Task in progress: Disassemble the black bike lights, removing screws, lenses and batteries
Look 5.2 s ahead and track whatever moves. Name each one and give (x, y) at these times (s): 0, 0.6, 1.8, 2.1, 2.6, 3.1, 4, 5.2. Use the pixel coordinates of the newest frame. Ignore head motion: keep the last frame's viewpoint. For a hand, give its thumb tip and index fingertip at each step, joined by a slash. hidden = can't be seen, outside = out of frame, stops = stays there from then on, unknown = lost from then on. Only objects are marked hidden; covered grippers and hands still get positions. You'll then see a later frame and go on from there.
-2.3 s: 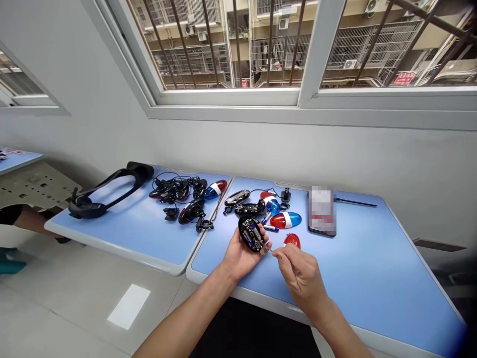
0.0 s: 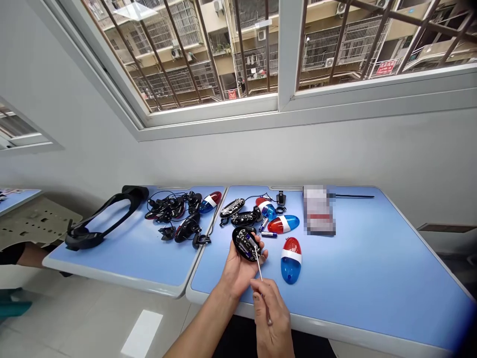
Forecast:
opened black bike light body: (245, 244) (247, 247) (246, 249) (245, 246) (252, 248) (254, 239) (250, 234) (249, 218)
small screwdriver: (262, 279) (273, 277) (275, 261) (271, 269) (269, 263) (269, 255) (269, 251) (270, 232)
blue and silver battery: (251, 244) (252, 247) (251, 250) (250, 248) (257, 249) (259, 241) (257, 235) (257, 220)
blue and silver battery: (247, 247) (249, 250) (245, 251) (244, 246) (250, 247) (253, 239) (248, 233) (247, 216)
blue and silver battery: hidden hidden (240, 250) (239, 245) (247, 245) (250, 236) (246, 231) (244, 216)
left hand: (242, 232)/(252, 234) (243, 233)/(254, 237) (236, 226)/(260, 239) (237, 222)/(262, 233) (247, 221)/(262, 241) (250, 216)/(263, 238) (248, 208)/(258, 224) (242, 193)/(257, 214)
right hand: (262, 296)/(251, 284) (275, 280)/(261, 284) (278, 269)/(267, 251) (277, 277)/(264, 265) (282, 269)/(267, 266) (278, 261)/(263, 257) (270, 254)/(261, 251) (272, 231)/(261, 232)

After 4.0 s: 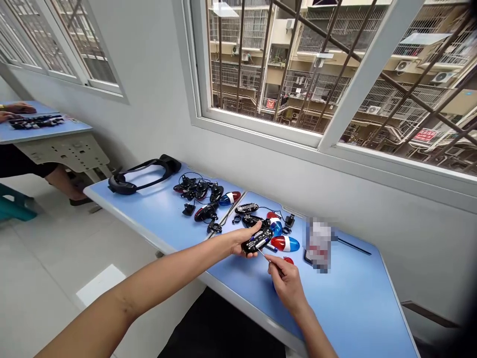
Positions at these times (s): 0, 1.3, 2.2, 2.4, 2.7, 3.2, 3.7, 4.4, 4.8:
opened black bike light body: (257, 241) (262, 227) (262, 224) (258, 225) (255, 229) (254, 230) (251, 223) (256, 219) (254, 228)
small screwdriver: (271, 262) (276, 246) (276, 231) (277, 243) (280, 247) (261, 245) (263, 247) (245, 275) (277, 248)
blue and silver battery: (260, 244) (266, 231) (267, 231) (271, 238) (269, 234) (269, 234) (269, 234) (269, 234) hidden
blue and silver battery: (257, 240) (262, 226) (262, 224) (257, 224) (254, 229) (256, 255) (251, 255) (245, 255) (255, 249)
blue and silver battery: (254, 237) (259, 223) (259, 222) (254, 221) (251, 226) (251, 228) (248, 223) (254, 219) (251, 226)
left hand: (262, 219)/(266, 235) (264, 206)/(269, 227) (260, 206)/(263, 223) (252, 205)/(264, 225) (248, 210)/(265, 228) (249, 211)/(257, 225) (246, 212)/(251, 217) (250, 205)/(259, 216) (251, 217)/(255, 220)
right hand: (271, 263)/(263, 258) (279, 247)/(268, 243) (268, 234)/(268, 240) (274, 246)/(274, 250) (279, 250)/(278, 251) (270, 251)/(259, 243) (268, 254)/(262, 247) (246, 269)/(246, 264) (271, 251)/(271, 242)

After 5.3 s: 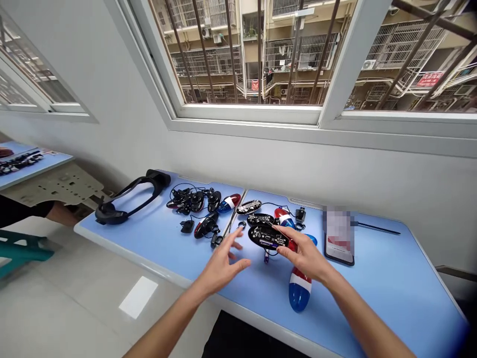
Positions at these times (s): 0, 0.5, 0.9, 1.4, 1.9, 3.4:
opened black bike light body: (268, 237) (255, 245) (260, 250) (255, 249) (257, 246) (256, 252)
small screwdriver: (284, 252) (275, 250) (268, 265) (266, 268) (268, 269) hidden
red, white and blue lens cover: (300, 286) (300, 286) (300, 286) (300, 286) (300, 286) (310, 293)
blue and silver battery: (266, 242) (256, 250) (261, 253) (259, 250) (263, 257) (292, 269)
left hand: (254, 257)/(248, 226) (257, 259)/(261, 232) (256, 261)/(264, 236) (256, 261)/(261, 235) (258, 256)/(260, 232) (251, 258)/(262, 246)
right hand: (278, 247)/(270, 226) (282, 252)/(269, 244) (280, 272)/(265, 269) (273, 270)/(259, 271) (269, 269)/(261, 268) (310, 288)/(304, 272)

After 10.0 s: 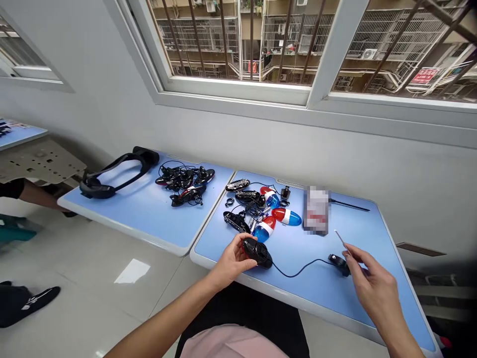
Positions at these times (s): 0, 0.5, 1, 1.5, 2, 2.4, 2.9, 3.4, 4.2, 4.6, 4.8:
small screwdriver: (346, 247) (316, 273) (297, 249) (290, 250) (282, 247) (282, 241) (284, 242) (287, 239) stops
left hand: (259, 262)/(255, 240) (255, 266)/(260, 240) (261, 266)/(265, 241) (260, 265)/(264, 243) (257, 265)/(262, 243) (256, 264)/(262, 244) (256, 264)/(262, 244) (257, 264)/(262, 244) (256, 264)/(262, 242) stops
right hand: (347, 256)/(342, 246) (317, 281)/(312, 280) (298, 250)/(294, 250) (288, 249)/(286, 251) (288, 247)/(282, 257) (285, 240)/(281, 240) (286, 235)/(282, 227) (292, 236)/(282, 233) (284, 235)/(285, 222) (283, 238)/(281, 234) (292, 236)/(282, 229)

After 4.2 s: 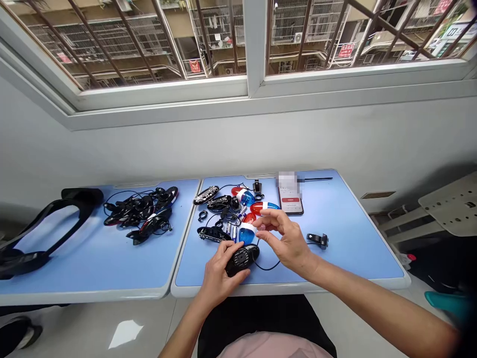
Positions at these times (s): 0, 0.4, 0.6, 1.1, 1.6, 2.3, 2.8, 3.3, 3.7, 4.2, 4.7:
left hand: (245, 267)/(245, 243) (245, 267)/(243, 242) (246, 266)/(242, 241) (247, 266)/(241, 240) (247, 267)/(242, 238) (246, 266)/(239, 239) stops
right hand: (258, 231)/(256, 217) (257, 235)/(254, 231) (265, 229)/(253, 226) (262, 233)/(258, 230) (265, 227)/(256, 225) (260, 230)/(250, 224) (261, 228)/(252, 227) (258, 233)/(250, 231) (261, 231)/(251, 227) (260, 231)/(249, 232) (260, 234)/(255, 231)

